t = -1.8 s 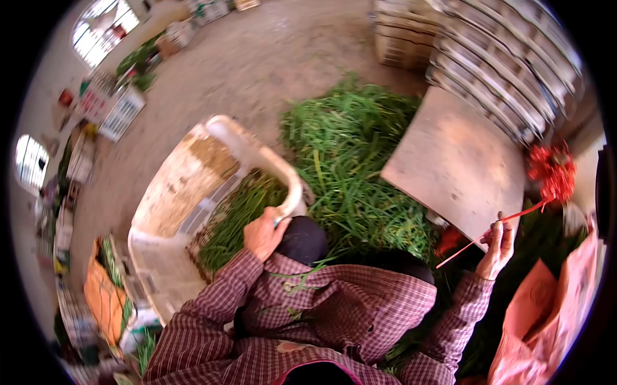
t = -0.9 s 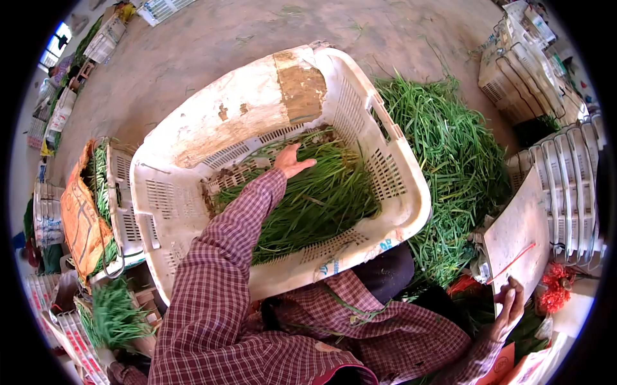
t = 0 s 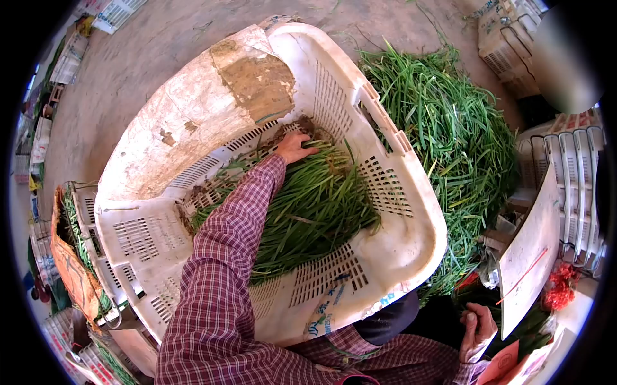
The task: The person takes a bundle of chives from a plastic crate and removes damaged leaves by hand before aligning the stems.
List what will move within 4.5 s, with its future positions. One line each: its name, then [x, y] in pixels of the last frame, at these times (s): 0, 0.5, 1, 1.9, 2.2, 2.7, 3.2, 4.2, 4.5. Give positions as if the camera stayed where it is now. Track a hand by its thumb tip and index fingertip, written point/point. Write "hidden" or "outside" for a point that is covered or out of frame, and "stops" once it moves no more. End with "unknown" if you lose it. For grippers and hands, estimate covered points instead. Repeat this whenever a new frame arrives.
bundle of green chives: hidden hidden [289, 175] [229, 213] [202, 214] [102, 236] hidden [388, 355] [403, 381]
left hand: [314, 150]/[306, 140] [339, 182]/[326, 148] [329, 180]/[320, 151] [226, 193]/[219, 168] [172, 190]/[183, 175] [57, 196]/[74, 147] unknown
right hand: [473, 310]/[470, 306] [473, 317]/[471, 314] [470, 327]/[471, 322] [257, 193]/[252, 169] [335, 173]/[340, 172] [99, 281]/[117, 130] unknown

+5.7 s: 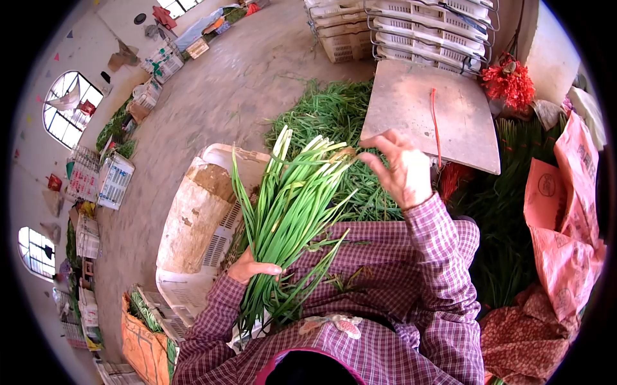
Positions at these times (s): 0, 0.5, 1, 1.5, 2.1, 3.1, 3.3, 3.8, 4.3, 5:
bundle of green chives: [281, 221] [292, 225] [299, 233] [290, 231] [287, 232] [288, 235] [289, 234] [292, 235] [290, 235] [297, 241]
left hand: [277, 272]/[282, 235] [292, 277]/[295, 242] [292, 282]/[293, 242] [290, 277]/[291, 243] [290, 276]/[290, 242] [289, 277]/[289, 256] [291, 277]/[292, 257] [292, 281]/[291, 245] [285, 278]/[288, 254] [296, 286]/[286, 243]
right hand: [360, 159]/[368, 146] [340, 172]/[348, 167] [385, 139]/[396, 141] [347, 195]/[350, 187] [331, 207]/[337, 200] [330, 205]/[336, 195] [326, 208]/[331, 195] [350, 196]/[343, 183] [358, 185]/[360, 183] [333, 191]/[335, 189]

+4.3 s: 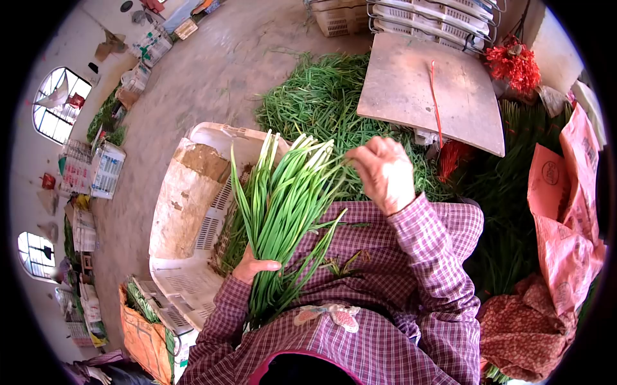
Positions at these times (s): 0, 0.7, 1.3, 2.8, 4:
bundle of green chives: [281, 218] [289, 224] [283, 233] [291, 231] [276, 227]
left hand: [277, 265]/[280, 238] [290, 273]/[278, 226] [287, 275]/[279, 231] [287, 275]/[285, 244] [276, 268]/[268, 229]
right hand: [355, 163]/[357, 160] [327, 169]/[329, 167] [310, 208]/[309, 202] [420, 111]/[427, 113] [299, 208]/[309, 209]

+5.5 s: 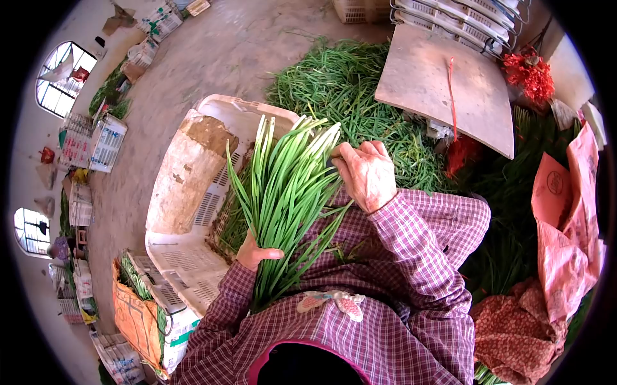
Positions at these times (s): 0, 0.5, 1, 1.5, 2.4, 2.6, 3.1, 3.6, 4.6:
bundle of green chives: [284, 204] [285, 205] [287, 206] [288, 207] [293, 214] [295, 215] [297, 216] [284, 207] [279, 202]
left hand: [281, 254]/[278, 220] [280, 256]/[273, 218] [279, 256]/[273, 215] [280, 256]/[278, 216] [276, 268]/[271, 217] [277, 269]/[272, 216] [278, 268]/[277, 220] [271, 258]/[273, 223] [269, 253]/[282, 238]
right hand: [337, 162]/[338, 156] [334, 168]/[333, 145] [339, 174]/[338, 161] [342, 170]/[346, 163] [389, 115]/[392, 116] [381, 128]/[378, 123] [352, 175]/[347, 168] [406, 149]/[411, 150] [329, 231]/[332, 231]

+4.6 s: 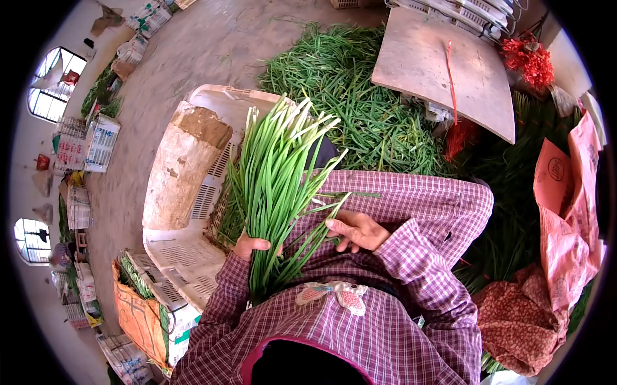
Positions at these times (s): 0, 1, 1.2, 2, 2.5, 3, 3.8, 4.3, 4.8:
bundle of green chives: [275, 191] [353, 170] [341, 169] [294, 169] [295, 185] [297, 182] [295, 185] stops
left hand: [266, 244]/[280, 229] [337, 251]/[333, 174] [280, 199]/[273, 138] [291, 230]/[299, 195] [290, 245]/[295, 209] [297, 239]/[294, 198] [295, 240]/[294, 204] [291, 241]/[292, 212] [292, 249]/[290, 202]
right hand: [329, 220]/[331, 219] [344, 173]/[334, 162] [340, 181]/[321, 167] [373, 132]/[375, 137] [444, 71]/[446, 77] [329, 126]/[337, 118] [325, 139]/[327, 137] [340, 143]/[345, 127] [321, 221]/[322, 218]

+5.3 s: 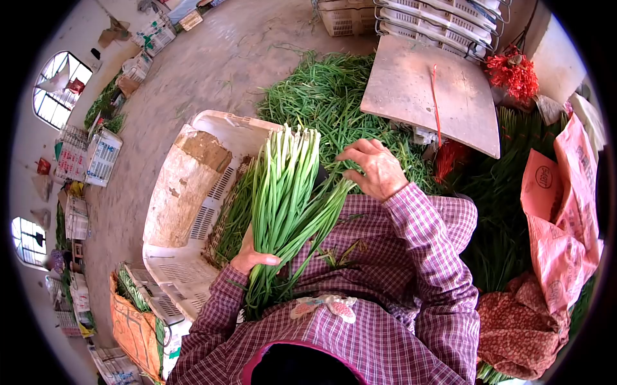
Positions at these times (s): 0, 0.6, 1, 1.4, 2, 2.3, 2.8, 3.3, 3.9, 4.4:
bundle of green chives: [285, 212] [286, 217] [290, 221] [290, 219] [293, 218] [294, 218] [296, 219] [296, 219] [326, 206] [323, 219]
single long chive leaf: hidden hidden [342, 119] [371, 105] stops
left hand: [274, 259]/[273, 221] [276, 260]/[273, 221] [281, 263]/[277, 225] [283, 264]/[279, 223] [284, 264]/[279, 223] [288, 262]/[287, 236] [294, 264]/[287, 235] [293, 263]/[289, 235] [327, 266]/[327, 239] [297, 250]/[289, 225]
right hand: [350, 174]/[344, 159] [326, 175]/[324, 170] [394, 114]/[393, 112] [335, 183]/[340, 176] [424, 102]/[428, 106] [392, 128]/[396, 130] [357, 174]/[361, 165] [364, 166]/[351, 172] [363, 144]/[326, 139] [361, 152]/[329, 137]

